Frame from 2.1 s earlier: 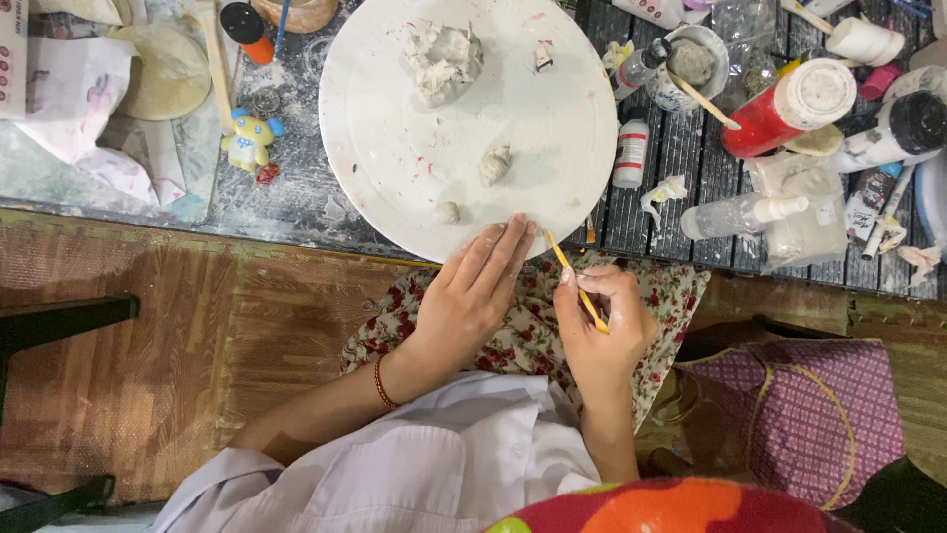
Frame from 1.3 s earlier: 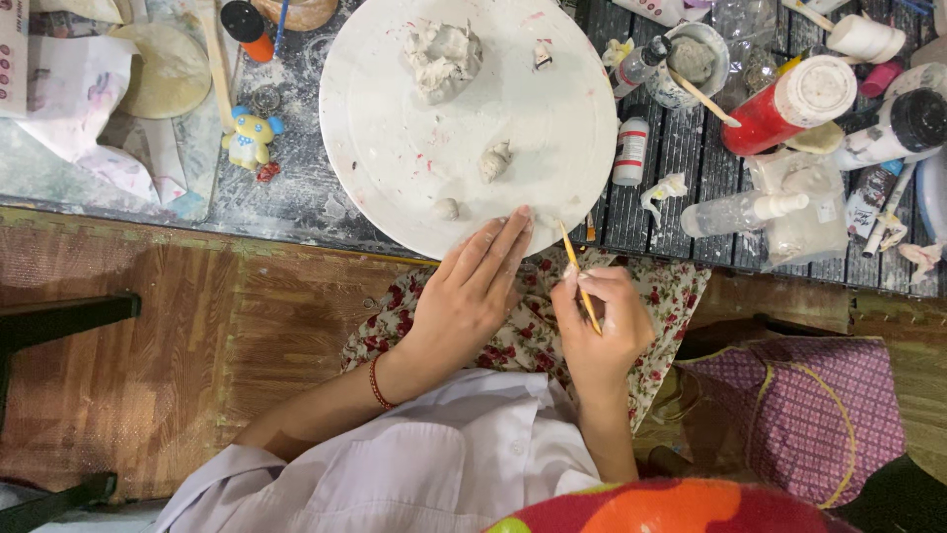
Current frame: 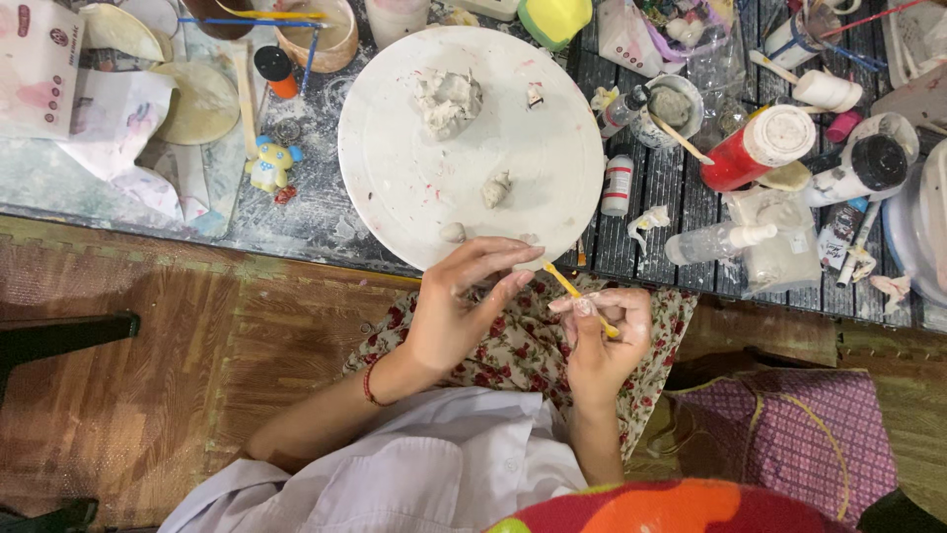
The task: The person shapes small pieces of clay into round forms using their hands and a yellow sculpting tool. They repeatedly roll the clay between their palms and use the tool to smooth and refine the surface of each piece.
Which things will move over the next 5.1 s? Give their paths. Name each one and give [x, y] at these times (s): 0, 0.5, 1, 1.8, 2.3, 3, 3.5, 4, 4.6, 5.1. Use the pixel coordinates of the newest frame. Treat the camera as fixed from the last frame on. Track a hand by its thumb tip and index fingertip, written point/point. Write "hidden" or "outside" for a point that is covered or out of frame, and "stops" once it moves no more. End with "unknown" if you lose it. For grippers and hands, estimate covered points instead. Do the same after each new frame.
yellow sculpting tool: [579, 298] [573, 314] [538, 182] [533, 189] stops
clear spray bottle with white nozzle: [716, 241] [716, 241] [716, 241] [682, 384] [648, 418] [661, 422] [661, 415] [708, 273] [696, 258] [696, 258]
left hand: [521, 282]/[533, 249] [519, 300]/[526, 288] [525, 309]/[531, 299] [609, 347]/[619, 344] [608, 344]/[619, 343] [604, 347]/[615, 343] [603, 347]/[614, 343] [598, 352]/[606, 348] [612, 366]/[617, 374] [613, 378]/[620, 377]
right hand: [583, 301]/[600, 300] [574, 317]/[594, 316] [547, 236]/[561, 200] [674, 370]/[758, 360] [623, 404]/[675, 406] [639, 403]/[691, 404] [643, 397]/[696, 392] [695, 264]/[764, 263] [618, 374]/[637, 366] [621, 383]/[634, 378]

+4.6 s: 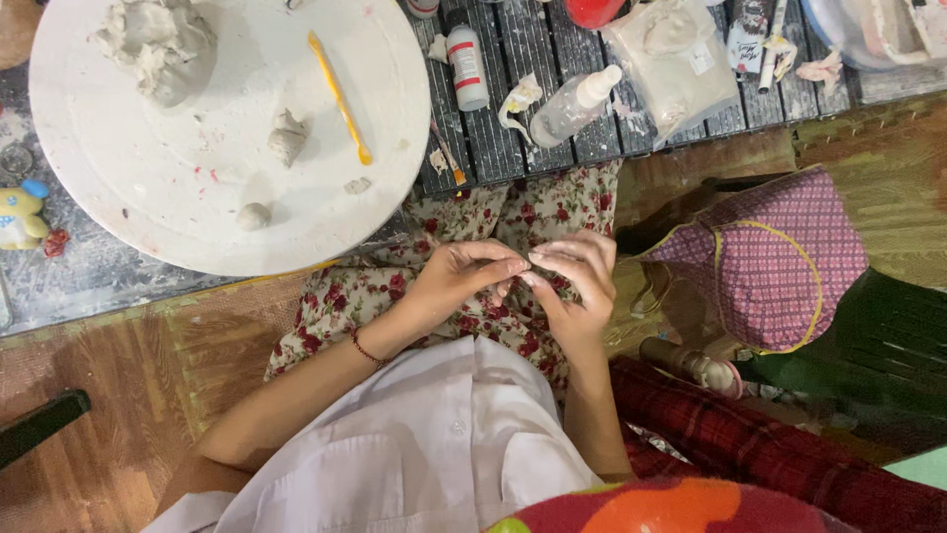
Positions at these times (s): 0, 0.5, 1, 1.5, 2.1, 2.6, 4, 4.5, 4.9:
left hand: [513, 266]/[524, 270] [518, 277]/[528, 272] [518, 274]/[528, 267] [515, 264]/[531, 265] [512, 261]/[529, 262] [514, 267]/[529, 266] [344, 148]/[326, 130] [317, 48]/[303, 28] [282, 92]/[266, 77]
right hand: [522, 272]/[534, 258] [530, 279]/[538, 270] [533, 271]/[540, 265] [534, 277]/[545, 270] [532, 277]/[548, 272] [532, 275]/[546, 267] [444, 146]/[438, 96] [384, 9]/outside [365, 25]/outside

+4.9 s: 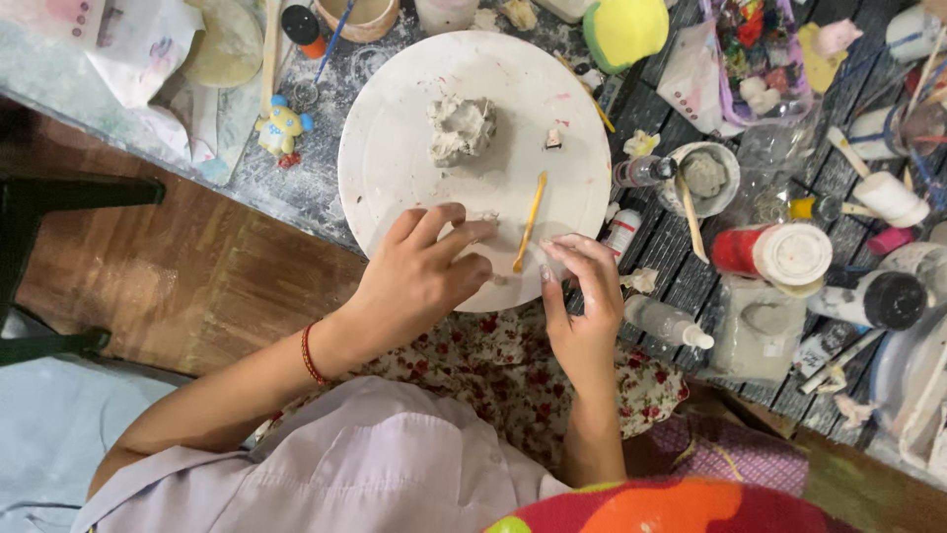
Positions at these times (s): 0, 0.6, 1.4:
left hand: [476, 281]/[475, 269] [423, 287]/[446, 253] [398, 211]/[376, 89]
right hand: [548, 272]/[551, 247] [537, 292]/[541, 270] [469, 204]/[538, 122]

